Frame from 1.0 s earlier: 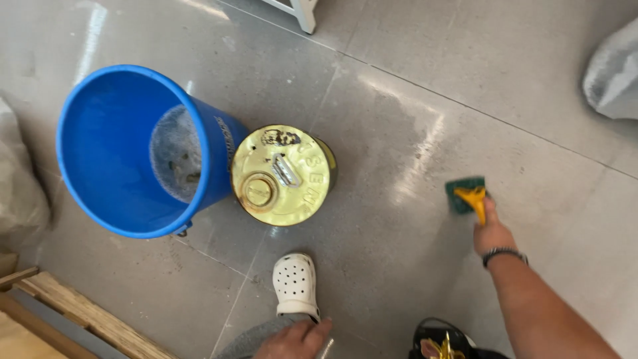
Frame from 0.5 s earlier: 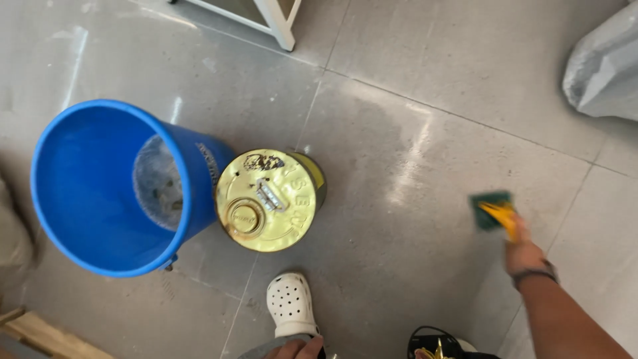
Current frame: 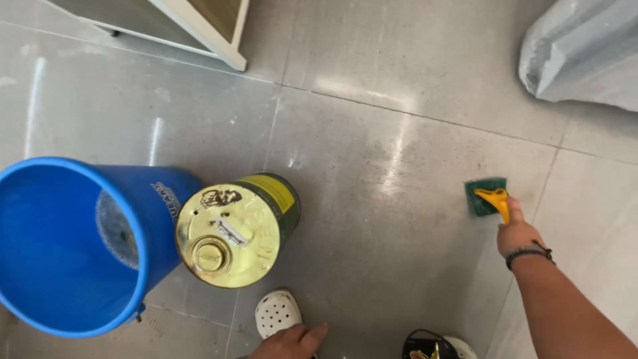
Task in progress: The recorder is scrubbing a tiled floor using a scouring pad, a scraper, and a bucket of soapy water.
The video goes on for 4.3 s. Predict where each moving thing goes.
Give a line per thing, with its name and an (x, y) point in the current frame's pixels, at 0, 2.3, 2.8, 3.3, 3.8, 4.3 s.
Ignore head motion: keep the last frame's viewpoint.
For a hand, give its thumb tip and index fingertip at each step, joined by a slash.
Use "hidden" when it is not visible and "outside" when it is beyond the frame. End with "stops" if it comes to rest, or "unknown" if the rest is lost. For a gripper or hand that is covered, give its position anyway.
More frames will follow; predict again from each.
yellow scraper: (496, 200) (521, 160) (536, 157) (493, 221) (522, 215) (511, 214)
green scouring pad: (485, 196) (390, 232) stops
right hand: (505, 223)/(516, 194) (527, 188)/(534, 163) (532, 185)/(541, 158) (492, 245)/(507, 218) (527, 244)/(532, 217) (512, 242)/(521, 213)

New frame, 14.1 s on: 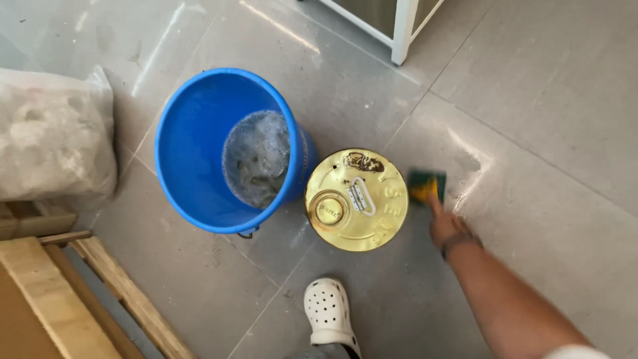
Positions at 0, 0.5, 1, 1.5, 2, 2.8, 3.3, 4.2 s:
yellow scraper: (428, 192) (477, 159) (491, 283) (445, 298) (522, 284) (450, 301) (452, 244) (441, 201)
green scouring pad: (426, 185) (475, 153) (488, 276) (443, 293) (481, 318) (446, 295) (432, 304) (432, 304)
right hand: (442, 224)/(434, 199) (493, 182)/(486, 158) (503, 305)/(503, 277) (451, 299)/(467, 311) (544, 309)/(533, 262) (462, 329)/(460, 300) (456, 283)/(461, 254) (456, 231)/(445, 200)

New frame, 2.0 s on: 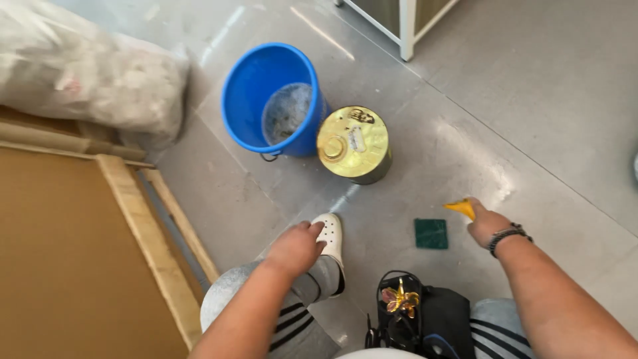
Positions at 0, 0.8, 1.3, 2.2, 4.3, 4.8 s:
yellow scraper: (463, 208) (415, 234) (422, 191) (416, 154) hidden (465, 262)
green scouring pad: (431, 233) (416, 238) (407, 253) stops
green metal can with gold top: (355, 145) (355, 145) (355, 145) (355, 145) (321, 171) (226, 225)
left hand: (324, 247)/(322, 229) (291, 241)/(293, 225) (295, 236)/(301, 220) (292, 246)/(297, 229) (318, 161)/(318, 168) (216, 209)/(216, 216)
right hand: (474, 224)/(473, 195) (420, 252)/(423, 234) (421, 218)/(429, 200) (423, 176)/(420, 154) unknown

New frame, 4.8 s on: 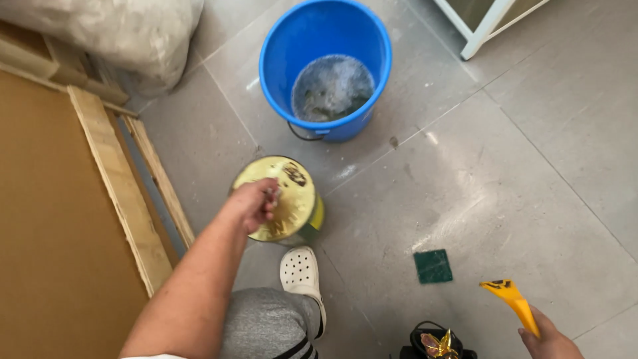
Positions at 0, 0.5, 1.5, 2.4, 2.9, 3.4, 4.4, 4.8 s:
yellow scraper: (514, 301) (438, 268) (406, 161) (423, 117) (431, 206) (393, 197) (382, 217) (383, 239)
green scouring pad: (433, 266) (429, 263) (406, 162) (417, 114) (421, 199) (381, 189) (363, 206) (363, 224)
green metal can with gold top: (278, 201) (228, 171) (226, 148) stops
left hand: (277, 181)/(276, 189) (208, 155)/(212, 163) (262, 239)/(255, 222) (259, 256)/(253, 240) (257, 240)/(250, 220) (257, 236)/(252, 215) (255, 242)/(251, 222) (262, 243)/(260, 224)
right hand: (521, 332)/(532, 309) (460, 293)/(447, 266) (418, 178)/(416, 160) (430, 133)/(436, 115) (439, 224)/(443, 205) (401, 211)/(398, 193) (396, 235)/(389, 220) (396, 255)/(394, 245)

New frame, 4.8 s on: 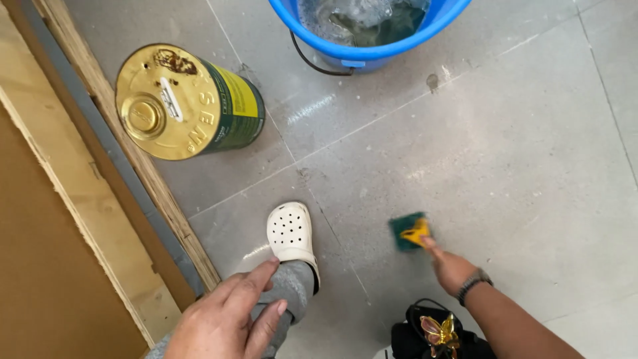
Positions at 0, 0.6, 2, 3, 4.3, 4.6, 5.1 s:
yellow scraper: (418, 234) (447, 174) (446, 130) (451, 165) (453, 125) (448, 148) (432, 144)
green scouring pad: (410, 230) (383, 233) (383, 233) (446, 158) (442, 119) (437, 141) (425, 136)
left hand: (280, 307)/(271, 261) (286, 307)/(276, 263) (290, 313)/(281, 269) (293, 318)/(285, 274) (291, 312)/(282, 266) (284, 310)/(275, 268) (290, 315)/(283, 273)
right hand: (435, 259)/(430, 244) (464, 206)/(460, 190) (456, 153)/(457, 141) (474, 190)/(461, 166) (474, 151)/(467, 121) (459, 161)/(461, 143) (438, 171)/(442, 141)

